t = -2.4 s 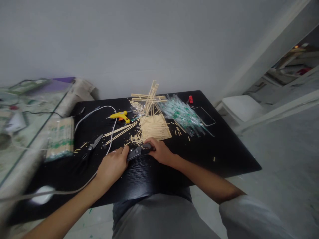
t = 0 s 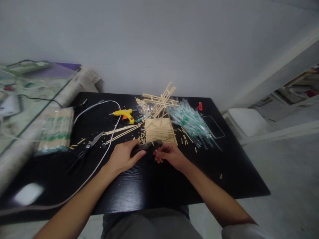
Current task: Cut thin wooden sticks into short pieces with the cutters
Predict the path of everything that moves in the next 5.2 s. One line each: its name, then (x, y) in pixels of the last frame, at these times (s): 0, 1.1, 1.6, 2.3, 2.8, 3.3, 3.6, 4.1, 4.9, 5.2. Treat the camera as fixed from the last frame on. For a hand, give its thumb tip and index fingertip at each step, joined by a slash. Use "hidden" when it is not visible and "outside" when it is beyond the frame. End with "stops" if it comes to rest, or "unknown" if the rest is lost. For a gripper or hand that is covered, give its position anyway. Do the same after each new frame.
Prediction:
black cutters: (147, 147) (144, 150) (145, 148) (143, 140) (137, 132) (125, 130) (124, 129) (125, 127) (128, 130) (130, 128)
short wooden stick: hidden (157, 157) (157, 157) (152, 165) (158, 154) (166, 141) (167, 135) hidden hidden hidden
long wooden stick: hidden hidden hidden hidden hidden hidden hidden (131, 129) (133, 128) (136, 140)
left hand: (144, 150)/(141, 148) (145, 150)/(136, 153) (145, 149)/(134, 153) (145, 147)/(142, 150) (138, 138)/(135, 141) (124, 134)/(121, 133) (123, 135)/(119, 133) (120, 134)/(116, 134) (125, 134)/(122, 132) (136, 138)/(134, 140)
right hand: (155, 154)/(155, 155) (153, 156)/(152, 144) (153, 155)/(152, 142) (147, 166)/(143, 155) (154, 153)/(157, 145) (165, 135)/(165, 135) (166, 136)/(164, 134) (166, 137)/(162, 136) (162, 140)/(159, 140) (164, 139)/(158, 135)

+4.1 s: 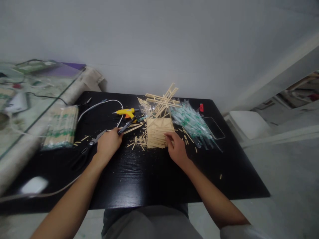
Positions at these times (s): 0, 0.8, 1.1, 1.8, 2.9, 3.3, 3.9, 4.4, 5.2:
black cutters: (127, 126) (130, 129) (133, 127) (136, 130) (129, 126) (142, 137) (149, 142) (149, 143) (150, 145)
long wooden stick: (133, 128) (135, 127) (137, 139) (138, 149) (146, 144) (166, 163) (167, 157) stops
left hand: (122, 133)/(118, 133) (127, 133)/(124, 131) (138, 137)/(135, 139) (144, 144)/(140, 146) (139, 136)/(132, 142) (147, 144)/(143, 150) (141, 149)/(143, 143) (141, 149)/(142, 147) (142, 149)/(144, 148)
right hand: (167, 137)/(164, 135) (163, 139)/(160, 139) (165, 138)/(160, 134) (161, 139)/(159, 138) (153, 151)/(153, 152) (152, 149)/(150, 149) (159, 143)/(157, 144) (159, 144)/(156, 145) (160, 146)/(155, 149)

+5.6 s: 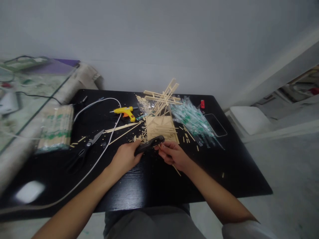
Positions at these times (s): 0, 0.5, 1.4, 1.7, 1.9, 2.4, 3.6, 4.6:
black cutters: (150, 144) (149, 144) (149, 144) (150, 144) (150, 144) (151, 147) (150, 145) (136, 133)
long wooden stick: (169, 161) (169, 160) (169, 161) (169, 161) (169, 161) (171, 163) (170, 161) (157, 165)
left hand: (141, 150)/(140, 152) (143, 149)/(144, 147) (143, 150)/(145, 150) (143, 150)/(143, 151) (144, 150)/(143, 151) (144, 153)/(146, 151) (147, 150)/(145, 153) (145, 144)/(143, 149)
right hand: (160, 145)/(155, 149) (160, 145)/(154, 149) (161, 145)/(158, 152) (160, 144)/(158, 151) (160, 144)/(158, 151) (162, 149)/(162, 156) (161, 145)/(162, 153) (164, 139)/(163, 135)

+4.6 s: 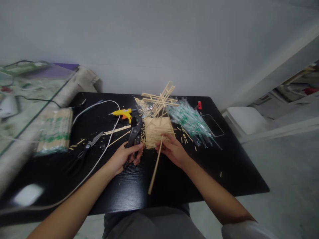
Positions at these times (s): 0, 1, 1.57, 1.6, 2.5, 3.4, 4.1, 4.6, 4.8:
black cutters: (135, 135) (106, 125) (108, 124) (107, 124) (109, 125) (109, 124) (121, 119) (141, 123) (137, 124)
long wooden stick: (156, 165) (142, 146) (142, 149) (142, 149) (142, 149) (141, 150) (144, 151) (150, 146) (151, 145)
left hand: (144, 145)/(141, 150) (126, 129)/(123, 132) (127, 130)/(126, 134) (128, 130)/(126, 133) (128, 130)/(127, 134) (128, 130)/(128, 140) (138, 129)/(134, 133) (152, 135)/(147, 135) (151, 136)/(148, 138)
right hand: (162, 140)/(161, 136) (168, 145)/(162, 139) (165, 142)/(161, 140) (165, 142)/(161, 140) (160, 147)/(156, 146) (154, 148)/(153, 151) (151, 167)/(150, 162) (148, 161)/(149, 159) (150, 156)/(150, 155)

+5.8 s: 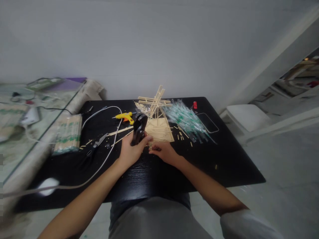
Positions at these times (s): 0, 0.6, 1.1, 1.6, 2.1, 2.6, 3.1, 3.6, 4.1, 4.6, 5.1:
black cutters: (139, 129) (130, 139) (140, 150) (142, 150) (142, 151) (142, 150) (140, 130) (139, 135) (140, 136) (144, 140) (145, 140)
long wooden stick: (150, 139) (149, 137) (147, 137) (147, 138) (148, 138) (146, 137) (136, 116) (137, 122) (138, 122) (141, 122) (141, 122)
left hand: (150, 136)/(148, 138) (132, 145)/(131, 144) (132, 155)/(132, 145) (134, 155)/(136, 145) (132, 156)/(135, 148) (127, 154)/(132, 148) (140, 134)/(136, 133) (139, 137)/(136, 141) (139, 137)/(135, 142) (143, 141)/(135, 147) (143, 142)/(136, 146)
right hand: (148, 153)/(149, 152) (149, 153)/(150, 146) (150, 153)/(150, 143) (151, 151)/(150, 144) (151, 152)/(151, 145) (149, 153)/(150, 144) (157, 139)/(156, 140) (156, 140)/(154, 142) (156, 137)/(155, 137) (150, 143)/(152, 145) (150, 144)/(152, 145)

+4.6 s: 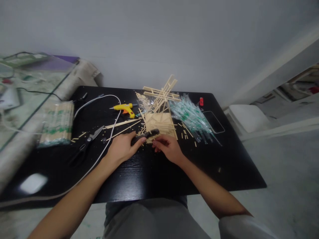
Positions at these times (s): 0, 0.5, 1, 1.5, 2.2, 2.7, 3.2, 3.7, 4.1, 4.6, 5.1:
black cutters: (146, 136) (146, 137) (146, 141) (146, 139) (141, 135) (132, 124) (131, 125) (136, 128) (138, 130) (147, 136) (148, 138)
short wooden stick: hidden hidden hidden (156, 147) (158, 144) (151, 160) (152, 157) (148, 148) (155, 151) (159, 151) (160, 153)
left hand: (144, 138)/(135, 143) (144, 139)/(136, 142) (143, 144)/(140, 145) (145, 141)/(136, 144) (140, 136)/(129, 142) (143, 134)/(141, 136) (144, 135)/(139, 137) (146, 137)/(141, 143) (143, 135)/(138, 142) (136, 141)/(139, 133) (137, 142)/(140, 133)
right hand: (152, 141)/(154, 143) (153, 142)/(154, 143) (156, 148)/(153, 150) (153, 151)/(155, 129) (155, 147)/(155, 131) (148, 164)/(143, 149) (148, 156)/(148, 150) (145, 156)/(146, 151) (156, 140)/(154, 144) (154, 141)/(155, 144) (154, 143)/(156, 145)

